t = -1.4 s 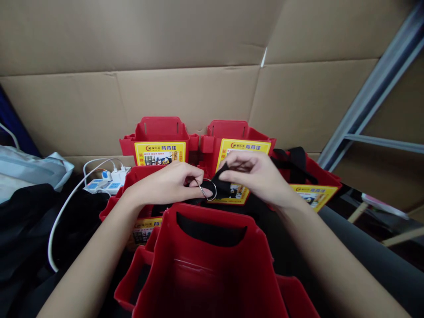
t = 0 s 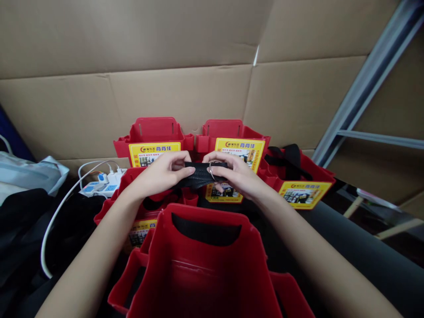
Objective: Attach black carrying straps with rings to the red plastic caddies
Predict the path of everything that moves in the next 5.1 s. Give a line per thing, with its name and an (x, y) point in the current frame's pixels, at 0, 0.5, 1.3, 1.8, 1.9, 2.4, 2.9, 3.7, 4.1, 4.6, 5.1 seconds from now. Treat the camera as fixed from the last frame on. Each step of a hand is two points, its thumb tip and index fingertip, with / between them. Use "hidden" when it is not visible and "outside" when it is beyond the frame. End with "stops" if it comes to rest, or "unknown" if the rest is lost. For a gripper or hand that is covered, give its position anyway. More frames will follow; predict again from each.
red plastic caddy with yellow label: (204, 269) (204, 269) (204, 269) (204, 269) (204, 269) (204, 269) (207, 284) (214, 283) (210, 282) (214, 310) (214, 310)
black strap with metal rings: (202, 174) (194, 174) (197, 165) (199, 158) (198, 158) (198, 227) (194, 243) (189, 232) (184, 224) (185, 220) (198, 254)
left hand: (196, 169)/(189, 171) (184, 172)/(175, 169) (180, 171)/(181, 162) (180, 160)/(175, 164) (179, 158)/(178, 156) (172, 190)/(154, 188) (126, 178)/(124, 186) (160, 186)/(163, 187) (143, 170)/(143, 169) (171, 178)/(167, 174) (182, 252)/(198, 242)
right hand: (207, 169)/(206, 165) (209, 171)/(207, 170) (216, 157)/(216, 153) (221, 154)/(220, 149) (221, 155)/(220, 150) (268, 223)/(249, 218) (245, 206)/(236, 204) (232, 209)/(224, 208) (228, 208)/(215, 201) (189, 200)/(184, 189) (243, 292)/(235, 292)

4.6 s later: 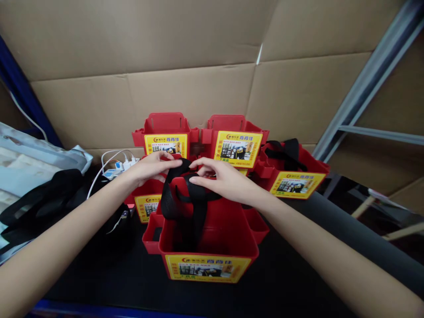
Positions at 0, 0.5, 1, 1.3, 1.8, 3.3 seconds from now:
red plastic caddy with yellow label: (208, 231) (208, 231) (208, 231) (207, 236) (245, 235) (273, 167)
black strap with metal rings: (191, 193) (199, 209) (201, 213) (194, 208) (291, 166) (291, 166)
red plastic caddy with yellow label: (149, 193) (149, 193) (149, 193) (149, 193) (149, 193) (164, 184)
left hand: (180, 162)/(177, 160) (188, 209)/(199, 204) (179, 215)/(191, 210) (177, 233)/(185, 228) (196, 270)/(219, 239) (169, 201)/(173, 193)
right hand: (194, 177)/(191, 170) (228, 230)/(223, 230) (219, 205)/(218, 208) (209, 214)/(209, 213) (295, 276)/(269, 260) (218, 220)/(210, 202)

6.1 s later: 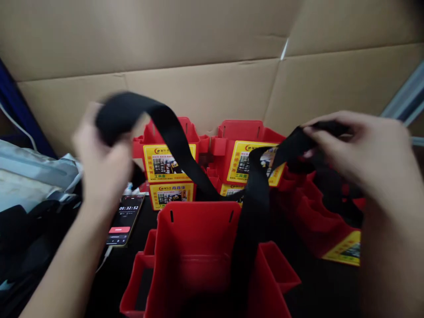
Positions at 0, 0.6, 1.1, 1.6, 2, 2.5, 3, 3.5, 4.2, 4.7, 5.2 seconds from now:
black strap with metal rings: (199, 177) (205, 183) (210, 188) (208, 189) (206, 186) (213, 181) (210, 168) (215, 190) (209, 183) (212, 164) (215, 169)
left hand: (153, 134)/(149, 126) (198, 183)/(186, 191) (204, 191)/(202, 183) (172, 187)/(173, 185) (203, 190)/(208, 188) (202, 186)/(201, 162) (151, 161)/(149, 161) (214, 188)/(215, 180) (206, 184)/(210, 179) (163, 147)/(168, 149) (156, 162)/(152, 163)
right hand: (307, 138)/(306, 131) (206, 185)/(195, 176) (209, 185)/(201, 182) (239, 187)/(233, 184) (211, 185)/(204, 183) (227, 178)/(224, 179) (268, 179)/(271, 180) (224, 183)/(210, 182) (219, 185)/(207, 183) unknown

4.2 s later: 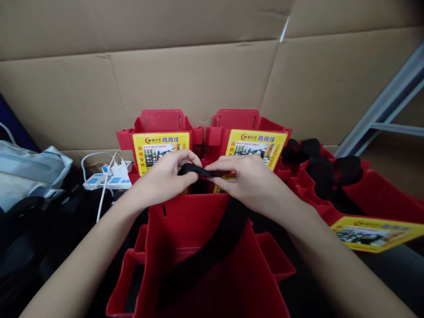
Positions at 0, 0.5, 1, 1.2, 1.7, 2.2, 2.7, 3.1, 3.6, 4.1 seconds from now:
red plastic caddy with yellow label: (197, 258) (197, 258) (197, 258) (197, 258) (191, 257) stops
black strap with metal rings: (204, 173) (207, 153) (210, 159) (221, 168) (238, 193) (248, 189) (232, 176) (234, 187) (232, 191) (232, 190)
left hand: (201, 173)/(205, 168) (154, 135)/(160, 138) (147, 152)/(144, 153) (174, 174)/(171, 159) (190, 206)/(196, 205) stops

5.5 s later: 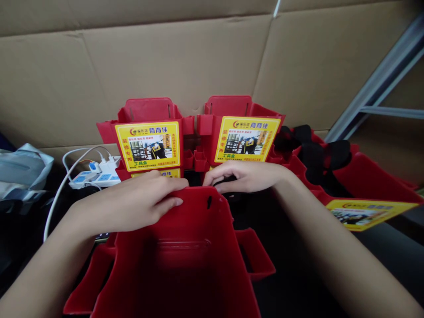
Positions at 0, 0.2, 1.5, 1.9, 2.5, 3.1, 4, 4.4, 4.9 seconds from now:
red plastic caddy with yellow label: (179, 252) (181, 254) (212, 238) (214, 241) (217, 247) (210, 240) stops
black strap with metal rings: (224, 181) (225, 185) (197, 197) (166, 227) (118, 272) (171, 218) (183, 252) (161, 290) (157, 293)
left hand: (179, 199)/(187, 195) (178, 199)/(188, 196) (175, 209)/(145, 227) unknown
right hand: (213, 192)/(204, 197) (212, 197)/(208, 206) (235, 182)/(231, 185) unknown

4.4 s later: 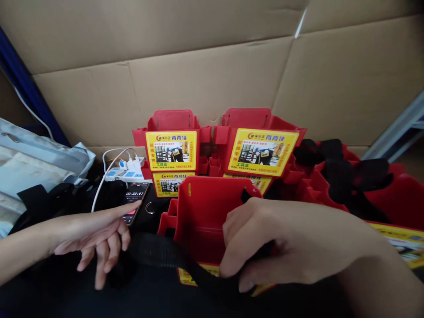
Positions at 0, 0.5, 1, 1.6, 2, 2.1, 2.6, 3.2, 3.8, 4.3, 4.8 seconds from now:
red plastic caddy with yellow label: (215, 230) (215, 230) (215, 230) (221, 237) (218, 238) (217, 238) (220, 240) (222, 240) (221, 241) (219, 241) (216, 245)
black strap with metal rings: (176, 256) (170, 269) (145, 181) (189, 178) (201, 195) (208, 183) (194, 190) (193, 192) (192, 191) (252, 240) (167, 218)
left hand: (140, 205)/(131, 247) (156, 214)/(153, 209) (164, 165)/(161, 181) (188, 196)/(200, 198) (201, 205)/(210, 203) (198, 190)/(207, 193) (184, 202)/(193, 204) (183, 199)/(191, 195) (187, 194)/(190, 202) (194, 189)/(196, 193) (191, 191)/(193, 192)
right hand: (240, 290)/(222, 285) outside (230, 229)/(205, 210) (217, 187)/(201, 171) (212, 192)/(200, 185) (212, 188)/(198, 178) (213, 169)/(202, 168) (205, 185)/(194, 177) (205, 186)/(194, 178) (197, 189)/(192, 188) (223, 185)/(211, 174)

